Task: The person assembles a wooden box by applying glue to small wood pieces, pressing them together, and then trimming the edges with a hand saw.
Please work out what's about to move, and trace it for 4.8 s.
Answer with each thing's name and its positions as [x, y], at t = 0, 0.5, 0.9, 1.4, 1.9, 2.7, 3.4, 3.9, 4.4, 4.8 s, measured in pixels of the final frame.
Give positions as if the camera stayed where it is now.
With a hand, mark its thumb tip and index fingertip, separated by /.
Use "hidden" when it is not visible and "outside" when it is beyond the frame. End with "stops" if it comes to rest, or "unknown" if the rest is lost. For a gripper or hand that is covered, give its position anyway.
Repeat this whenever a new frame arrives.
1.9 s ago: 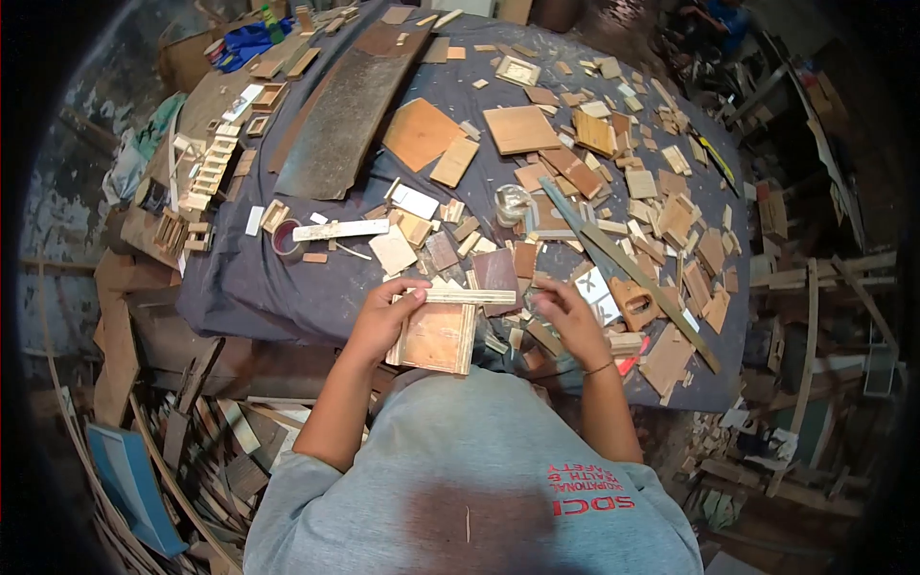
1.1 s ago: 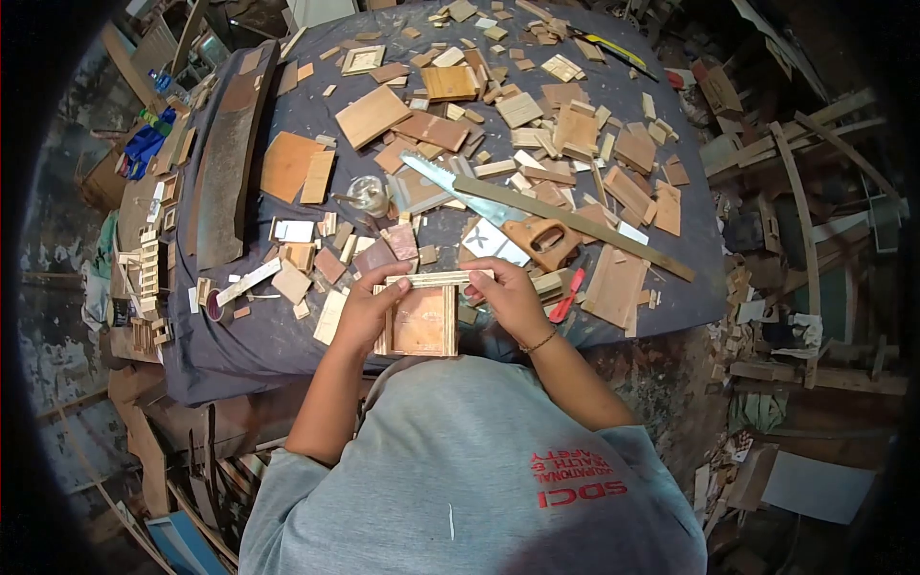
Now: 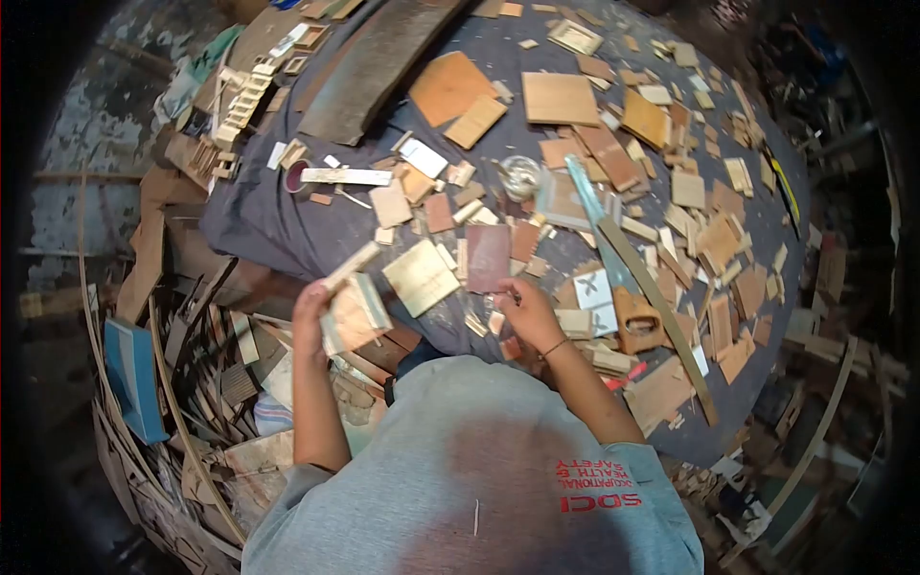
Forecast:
small wooden box: [354, 315] [323, 274] [312, 237] [324, 232] [310, 210] [378, 240] [384, 254] [378, 256] [386, 251] [367, 259]
plywood strip: [349, 266] [331, 239] [326, 204] [339, 200] [323, 171] [380, 203] [386, 212] [384, 213] [391, 209] [381, 215]
green patterned pencil: hidden hidden hidden hidden [400, 102] [350, 287] [379, 242] [376, 234] [398, 204] [427, 234]
small pale square wood piece: [390, 203] [372, 198] [361, 208] stops
left hand: [320, 288]/[328, 281] [305, 251]/[312, 248] [300, 214]/[307, 210] [312, 207]/[318, 203] [294, 186]/[305, 184] [356, 213]/[364, 213] [365, 221]/[371, 220] [363, 223]/[369, 221] [362, 220]/[370, 220] [351, 224]/[359, 223]
right hand: [498, 300]/[501, 287] [374, 216]/[385, 177] [378, 231]/[373, 215] [400, 110]/[399, 99] [409, 114]/[419, 109] [355, 257]/[351, 266] [385, 253]/[391, 244] [384, 255]/[382, 240] [394, 224]/[396, 194] [404, 218]/[413, 209]

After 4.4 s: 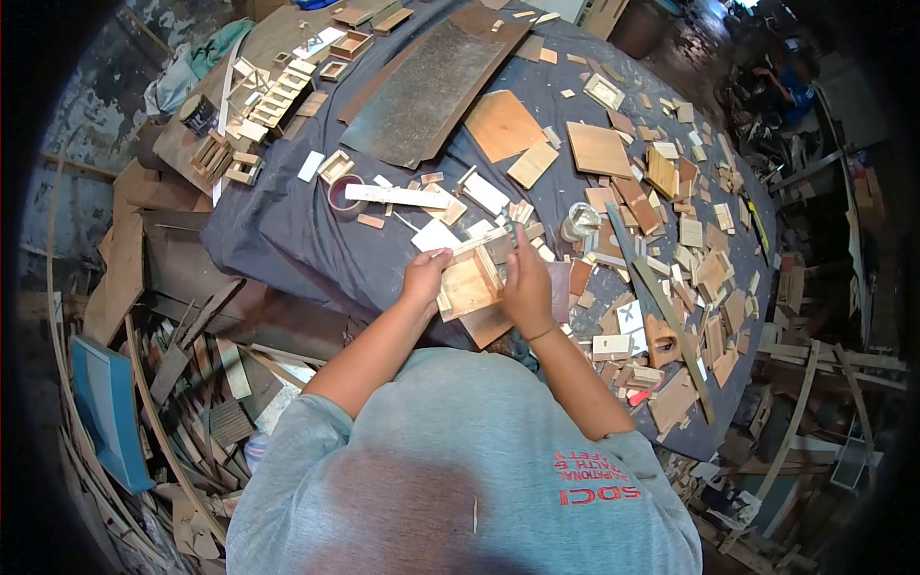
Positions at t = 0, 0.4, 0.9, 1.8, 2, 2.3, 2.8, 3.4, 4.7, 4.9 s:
small wooden box: [469, 283] [468, 291] [470, 293] [497, 284] [508, 246] [507, 254] [486, 276] [474, 273] stops
plywood strip: [477, 241] [480, 247] [475, 244] [513, 254] [513, 251] [497, 257] [458, 256] [425, 260] [589, 335] [555, 335]
green patterned pencil: [516, 239] [524, 269] [522, 273] [591, 242] [594, 245] [614, 247] [540, 243] [568, 304] hidden hidden
left hand: [447, 249]/[449, 250] [454, 253]/[454, 252] [454, 256]/[450, 246] [528, 297]/[527, 240] [527, 282]/[540, 243] [496, 275]/[522, 272] [442, 265]/[469, 277] [422, 259]/[433, 275] [595, 365]/[585, 344] [564, 362]/[556, 346]
right hand: [509, 258]/[516, 229] [505, 252]/[504, 243] [507, 237]/[505, 244] [575, 261]/[561, 263] [579, 270]/[553, 267] [610, 285]/[585, 296] [536, 273]/[528, 287] [568, 315]/[564, 321] [655, 363]/[660, 344] [667, 365]/[673, 347]

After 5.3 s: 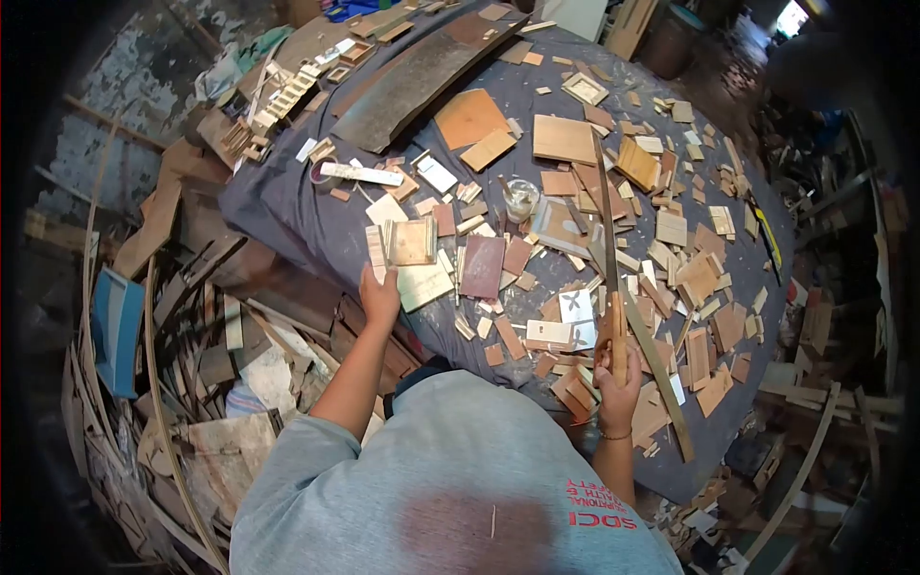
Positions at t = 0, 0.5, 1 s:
small wooden box: [411, 241] [430, 247] [586, 271]
plywood strip: [377, 254] [411, 231] [563, 233]
hand saw with wooden handle: [611, 266] [647, 293] [686, 290]
left hand: [396, 271]/[388, 270] [417, 249]/[402, 242] [554, 255]/[544, 233]
right hand: [598, 371]/[609, 347] [604, 397]/[620, 375] [634, 414]/[654, 389]

